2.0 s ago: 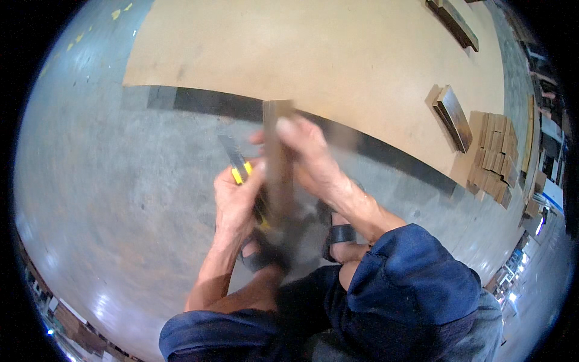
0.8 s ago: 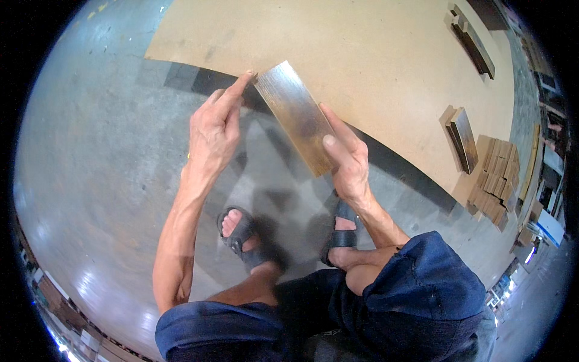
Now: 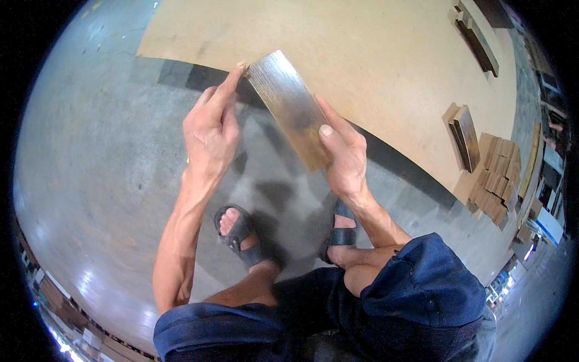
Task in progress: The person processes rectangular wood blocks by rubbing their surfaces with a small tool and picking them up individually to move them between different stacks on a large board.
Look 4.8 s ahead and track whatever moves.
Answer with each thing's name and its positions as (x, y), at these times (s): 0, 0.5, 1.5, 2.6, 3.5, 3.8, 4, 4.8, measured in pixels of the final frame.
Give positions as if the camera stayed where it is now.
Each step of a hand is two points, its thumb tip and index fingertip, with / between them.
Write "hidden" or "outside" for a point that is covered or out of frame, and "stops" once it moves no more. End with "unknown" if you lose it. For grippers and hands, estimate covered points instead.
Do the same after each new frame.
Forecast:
glossy brown wood block: (289, 110) (288, 108) (295, 92) (288, 106) (288, 101) (287, 100) (289, 101) (284, 107)
yellow and black utility knife: (214, 120) (242, 151) (228, 143) (211, 115) (262, 163) (218, 136) (216, 116) (212, 105)
left hand: (226, 100)/(240, 66) (252, 138)/(277, 104) (247, 142)/(270, 96) (231, 104)/(256, 68) (267, 169)/(302, 139) (237, 124)/(259, 85) (235, 109)/(260, 71) (224, 104)/(233, 69)

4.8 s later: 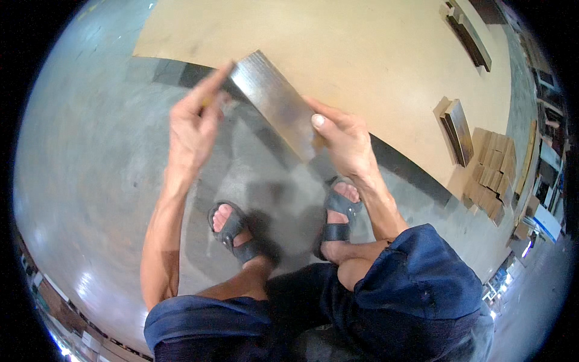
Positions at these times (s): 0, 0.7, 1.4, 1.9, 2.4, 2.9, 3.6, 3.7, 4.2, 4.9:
glossy brown wood block: (276, 103) (255, 140) (279, 130) (282, 108) (257, 71) (259, 61) (263, 65) (253, 67) (271, 72) (260, 66)
yellow and black utility knife: (206, 101) (204, 142) (218, 167) (245, 145) hidden hidden hidden hidden (211, 85) (207, 88)
left hand: (218, 100)/(226, 67) (219, 117)/(214, 111) (227, 145)/(226, 138) (269, 125)/(265, 125) (185, 109)/(182, 81) (200, 84)/(202, 56) (219, 88)/(225, 56) (201, 86)/(204, 54) (221, 90)/(201, 57) (207, 95)/(210, 55)
right hand: (318, 120)/(309, 105) (287, 146)/(285, 133) (322, 108)/(314, 93) (300, 132)/(298, 97) (291, 73)/(284, 54) (292, 84)/(288, 49) (293, 71)/(288, 51) (284, 72)/(277, 53) (304, 72)/(293, 54) (294, 69)/(286, 54)

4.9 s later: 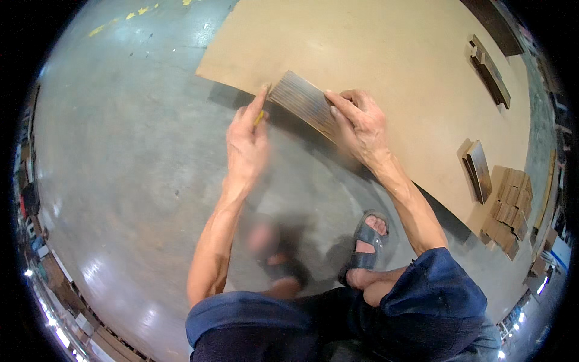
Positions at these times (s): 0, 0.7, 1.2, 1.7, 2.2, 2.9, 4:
yellow and black utility knife: (259, 119) hidden hidden hidden (299, 179) (310, 170) hidden
left hand: (257, 125)/(263, 89) (260, 130)/(269, 93) (270, 141)/(283, 99) (274, 145)/(291, 103) (309, 174)/(333, 144) (307, 175)/(336, 142) (267, 133)/(283, 92)
right hand: (336, 110)/(330, 97) (333, 111)/(325, 95) (333, 110)/(326, 95) (330, 102)/(326, 92) (329, 94)/(325, 86) (331, 95)/(327, 86) (332, 96)/(330, 88)

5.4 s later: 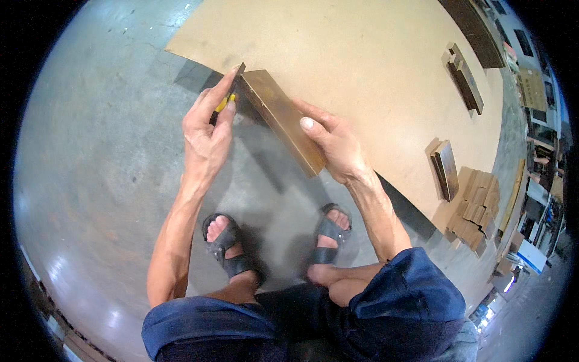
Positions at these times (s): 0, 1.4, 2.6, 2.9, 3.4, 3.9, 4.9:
glossy brown wood block: (283, 120) (273, 119) (278, 118) (283, 135) (284, 118) (276, 123) (256, 159)
yellow and black utility knife: (224, 101) (245, 184) (255, 194) (213, 133) (221, 150) (235, 144) (199, 152)
left hand: (231, 106)/(232, 73) (265, 186)/(302, 158) (262, 203)/(301, 171) (215, 139)/(231, 102) (230, 141)/(260, 107) (231, 151)/(255, 112) (213, 124)/(210, 124)
right hand: (301, 121)/(291, 104) (294, 124)/(288, 105) (308, 127)/(298, 103) (313, 143)/(297, 119) (308, 124)/(302, 102) (298, 126)/(289, 109) (281, 165)/(271, 140)

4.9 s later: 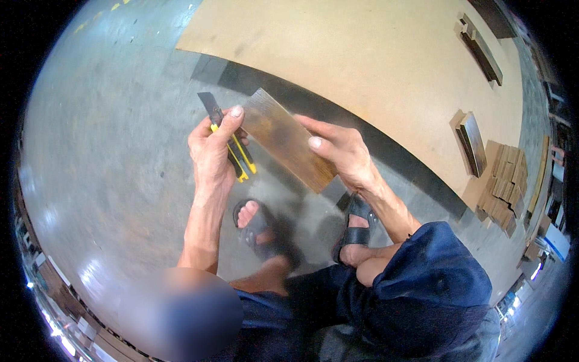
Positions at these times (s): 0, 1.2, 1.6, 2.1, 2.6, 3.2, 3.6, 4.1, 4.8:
glossy brown wood block: (286, 140) (295, 138) (298, 132) (312, 142) (311, 139) (314, 127) (314, 126) (319, 117) (322, 128)
yellow and black utility knife: (228, 138) (252, 158) (272, 161) (279, 166) (275, 162) (256, 121) (251, 150) (269, 154) (271, 145)
left hand: (239, 110)/(237, 111) (257, 134)/(252, 127) (289, 144)/(289, 138) (293, 147)/(296, 148) (300, 150)/(296, 144) (262, 119)/(271, 89) (265, 143)/(291, 112) (288, 151)/(312, 123) (291, 140)/(273, 86)
right hand: (311, 144)/(299, 122) (320, 141)/(315, 128) (305, 135)/(303, 124) (317, 88)/(308, 83) (324, 87)/(317, 83) (322, 108)/(309, 88) (324, 106)/(308, 87) (331, 96)/(314, 78) (332, 107)/(315, 89)

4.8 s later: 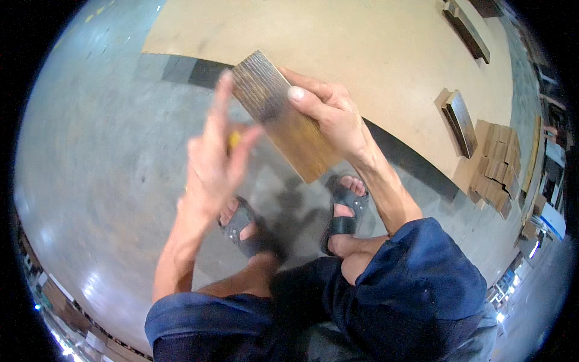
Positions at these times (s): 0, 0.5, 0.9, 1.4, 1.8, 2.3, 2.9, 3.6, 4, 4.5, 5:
glossy brown wood block: (284, 116) (285, 135) (314, 159) (453, 120) (464, 122) (467, 127) stops
yellow and black utility knife: (232, 140) (191, 108) (248, 154) (260, 181) (263, 187) (273, 211) (280, 233) (236, 150) (238, 152) (243, 150) (246, 147)
glossy brown wood block: (469, 33) (469, 33) (469, 33) (469, 33) (469, 33) (469, 33) (466, 31) (276, 119) (273, 120) (264, 110) (262, 109)
left hand: (253, 132)/(228, 78) (210, 110)/(190, 73) (263, 123)/(261, 111) (267, 144)/(271, 140) (276, 154)/(276, 151) (287, 181)/(285, 180) (282, 232)/(282, 231) (266, 149)/(262, 138) (262, 147)/(262, 138) (257, 137)/(258, 132) (255, 135)/(261, 130)
right hand: (292, 92)/(276, 76) (294, 116)/(275, 100) (316, 143)/(292, 120) (436, 135)/(454, 98) (452, 134)/(466, 109) (478, 79)/(490, 61) (455, 37)/(468, 34) (291, 84)/(282, 84) (300, 78)/(283, 81) (284, 146)/(282, 108) (290, 146)/(286, 111)

